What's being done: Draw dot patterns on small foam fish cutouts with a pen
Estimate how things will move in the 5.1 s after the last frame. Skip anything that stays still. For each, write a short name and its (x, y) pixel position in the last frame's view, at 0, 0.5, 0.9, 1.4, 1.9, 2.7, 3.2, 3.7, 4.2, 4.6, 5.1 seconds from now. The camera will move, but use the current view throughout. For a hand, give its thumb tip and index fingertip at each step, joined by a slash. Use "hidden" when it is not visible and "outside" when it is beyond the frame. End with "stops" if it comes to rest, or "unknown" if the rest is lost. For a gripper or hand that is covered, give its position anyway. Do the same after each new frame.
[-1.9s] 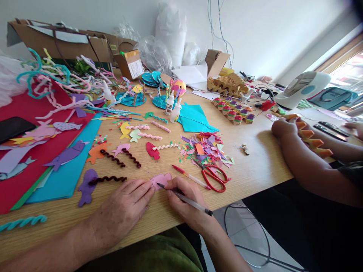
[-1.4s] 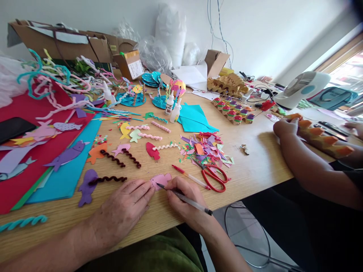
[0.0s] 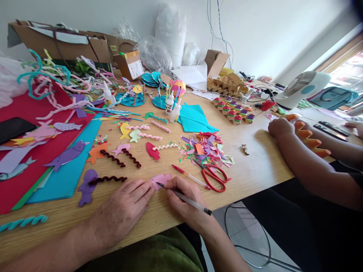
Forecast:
black pen with clear barrel: (184, 197) (184, 197) (184, 197) (190, 198) (188, 200) (188, 201) (188, 201) (189, 201) (191, 199) (188, 201) (187, 201)

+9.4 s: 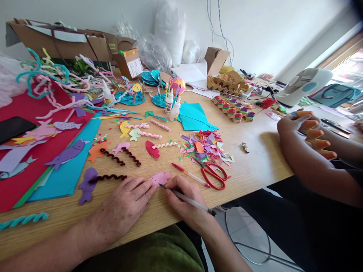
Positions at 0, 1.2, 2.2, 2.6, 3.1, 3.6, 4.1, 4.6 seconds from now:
black pen with clear barrel: (187, 199) (186, 198) (187, 199) (190, 198) (220, 194) (187, 149) (182, 153) (188, 158)
right hand: (170, 190)/(168, 193) (170, 190)/(167, 194) (170, 191)/(167, 193) (171, 188)/(170, 192) (197, 174)/(191, 170) (190, 157)/(182, 147) (184, 157)/(182, 158) (187, 173)/(187, 173)

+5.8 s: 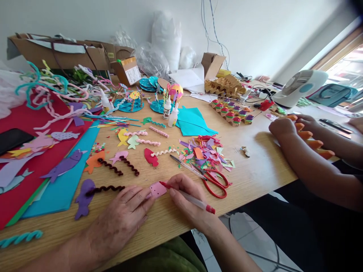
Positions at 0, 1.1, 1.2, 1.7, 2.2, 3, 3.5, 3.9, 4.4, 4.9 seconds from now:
red pen with translucent barrel: (188, 197) (180, 208) stops
right hand: (171, 191)/(167, 191) (167, 201)/(165, 206) stops

